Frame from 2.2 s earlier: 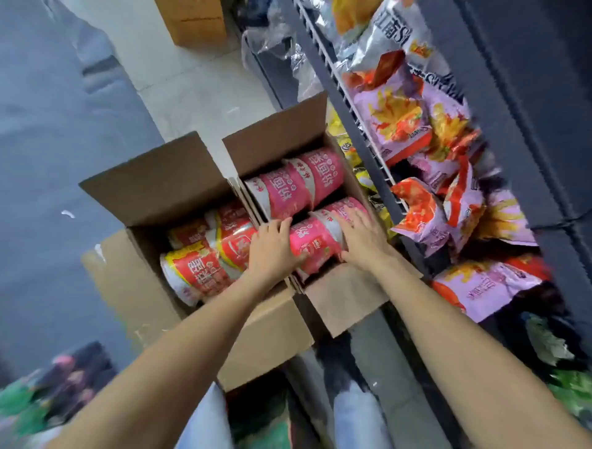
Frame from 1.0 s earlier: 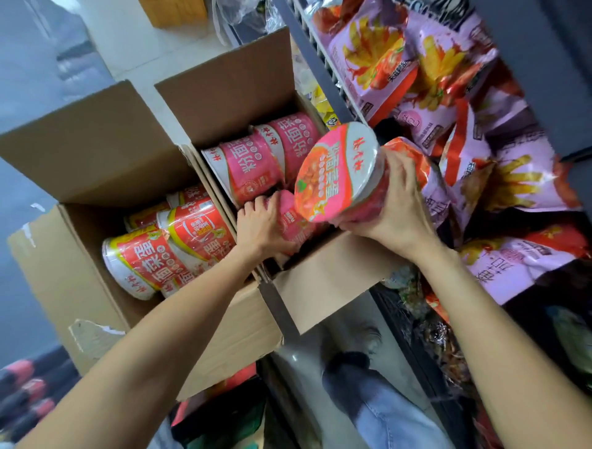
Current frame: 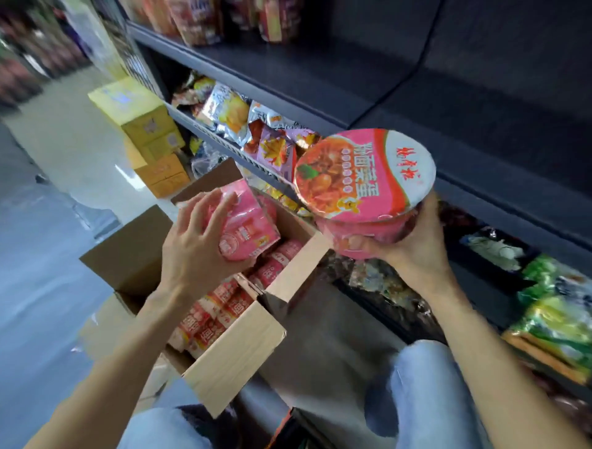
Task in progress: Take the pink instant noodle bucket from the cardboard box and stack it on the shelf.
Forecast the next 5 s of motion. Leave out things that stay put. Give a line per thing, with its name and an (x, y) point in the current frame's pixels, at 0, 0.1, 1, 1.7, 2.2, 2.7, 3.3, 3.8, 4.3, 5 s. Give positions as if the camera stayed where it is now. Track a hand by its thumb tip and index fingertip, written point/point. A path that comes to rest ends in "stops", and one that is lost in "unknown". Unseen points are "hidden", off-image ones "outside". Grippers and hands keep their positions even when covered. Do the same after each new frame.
pink instant noodle bucket: (365, 190) (443, 178) outside outside outside outside stops
pink instant noodle bucket: (236, 220) (258, 204) outside hidden hidden hidden hidden hidden hidden hidden
pink instant noodle bucket: (255, 211) (255, 211) (255, 211) (255, 211) (255, 211) (255, 211) (255, 211) (258, 213) (260, 218) (383, 254)
pink instant noodle bucket: (226, 231) (226, 231) (226, 231) (226, 231) (226, 231) (226, 231) (226, 231) (231, 230) (231, 235) (273, 236)
left hand: (256, 261)/(230, 194) (279, 247)/(253, 171) outside outside outside outside (278, 274)/(282, 261) (240, 239)/(219, 214) (241, 250)/(226, 216) (261, 231)/(270, 239)
right hand: (348, 242)/(398, 177) (418, 235)/(484, 167) unknown

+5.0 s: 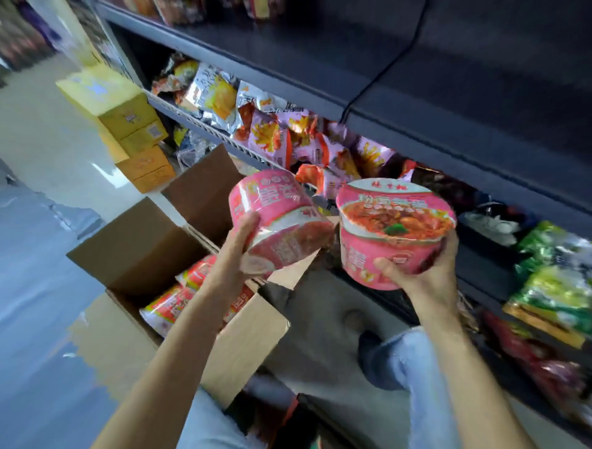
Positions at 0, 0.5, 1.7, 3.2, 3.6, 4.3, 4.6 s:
pink instant noodle bucket: (393, 233) outside outside outside stops
pink instant noodle bucket: (279, 220) outside hidden outside stops
left hand: (268, 214)/(275, 224) outside unknown
right hand: (372, 267)/(426, 213) outside unknown

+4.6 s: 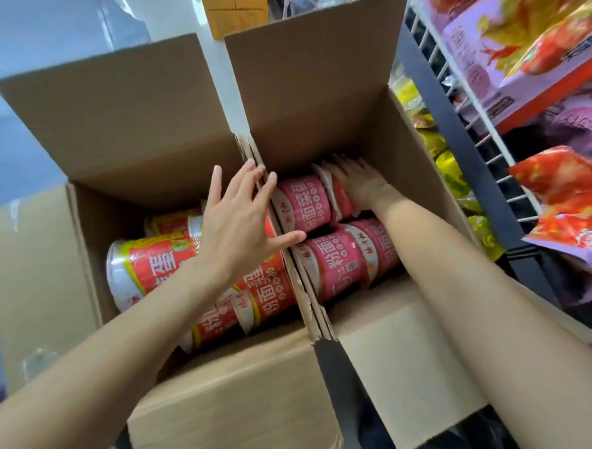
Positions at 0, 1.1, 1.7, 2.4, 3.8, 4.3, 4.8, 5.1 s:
pink instant noodle bucket: (340, 190) (277, 167) (273, 163) (285, 162) hidden hidden hidden hidden
pink instant noodle bucket: (377, 245) (377, 245) (378, 246) (388, 236) hidden hidden hidden hidden
left hand: (305, 227)/(270, 169) (243, 166)/(239, 148) (241, 181)/(256, 170) (253, 168)/(249, 153) unknown
right hand: (351, 212)/(324, 159) (319, 241)/(344, 146) (359, 257)/(349, 220) (352, 226)/(351, 215) unknown

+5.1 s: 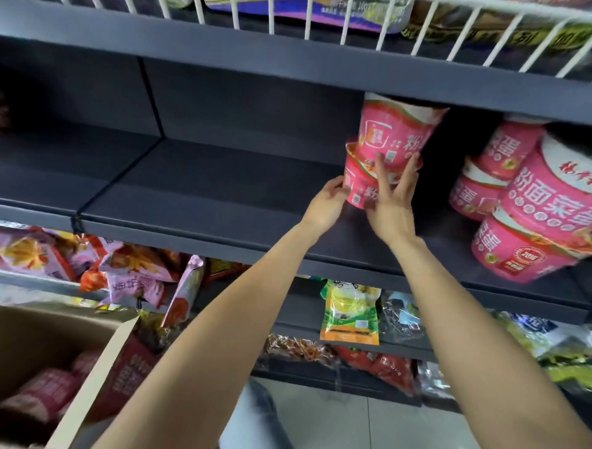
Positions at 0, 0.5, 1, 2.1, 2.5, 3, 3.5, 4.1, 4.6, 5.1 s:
pink instant noodle bucket: (6, 410) (6, 410) (6, 410) outside outside outside outside (109, 277) (234, 192) (225, 150)
pink instant noodle bucket: (80, 405) (80, 405) (80, 405) (80, 405) (80, 405) (89, 397) (8, 357) (322, 254) (328, 209) (312, 186)
left hand: (349, 188)/(345, 177) (195, 268)/(206, 259) outside outside outside outside outside (73, 288)/(101, 266) (202, 183)/(203, 193) (191, 149)/(198, 164)
right hand: (372, 205)/(380, 157) (233, 249)/(225, 242) outside outside/(14, 337) outside (65, 419)/(75, 380) (19, 349)/(57, 317) (354, 281)/(347, 266) (353, 176)/(348, 196) (323, 209)/(341, 180)

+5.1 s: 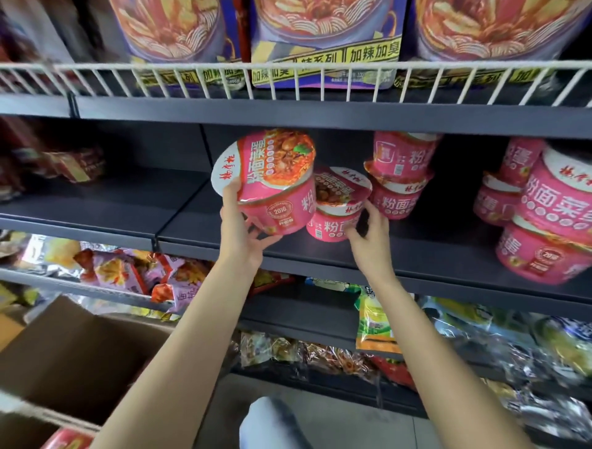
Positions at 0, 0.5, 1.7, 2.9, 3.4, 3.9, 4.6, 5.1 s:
pink instant noodle bucket: (268, 181) (339, 170) hidden hidden hidden hidden hidden hidden
pink instant noodle bucket: (337, 204) (334, 219) hidden hidden hidden hidden hidden hidden
pink instant noodle bucket: hidden hidden hidden (145, 376) (132, 366) (68, 369) outside outside
pink instant noodle bucket: hidden hidden hidden (125, 408) (125, 408) (125, 408) (125, 408) (152, 405)
left hand: (244, 182)/(247, 192) (308, 164)/(333, 176) (150, 330)/(161, 317) (73, 419)/(55, 411) (73, 420)/(56, 411) (50, 391)/(64, 388) outside outside
right hand: (347, 222)/(361, 197) (352, 218)/(368, 183) (201, 303)/(194, 305) (134, 388)/(137, 371) (126, 378)/(114, 372) (69, 348)/(72, 340) (87, 389)/(94, 380) (127, 424)/(151, 404)

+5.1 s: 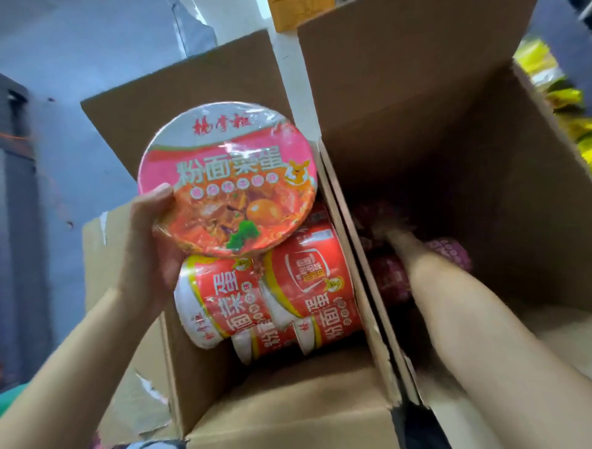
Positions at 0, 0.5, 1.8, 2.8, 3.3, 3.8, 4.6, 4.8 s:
pink instant noodle bucket: (228, 181) (244, 185) hidden hidden hidden hidden hidden hidden
pink instant noodle bucket: (377, 225) (416, 212) hidden hidden hidden hidden hidden hidden
left hand: (177, 195)/(228, 183) (196, 196)/(195, 171) unknown
right hand: (350, 223)/(373, 217) (382, 224)/(426, 180) unknown

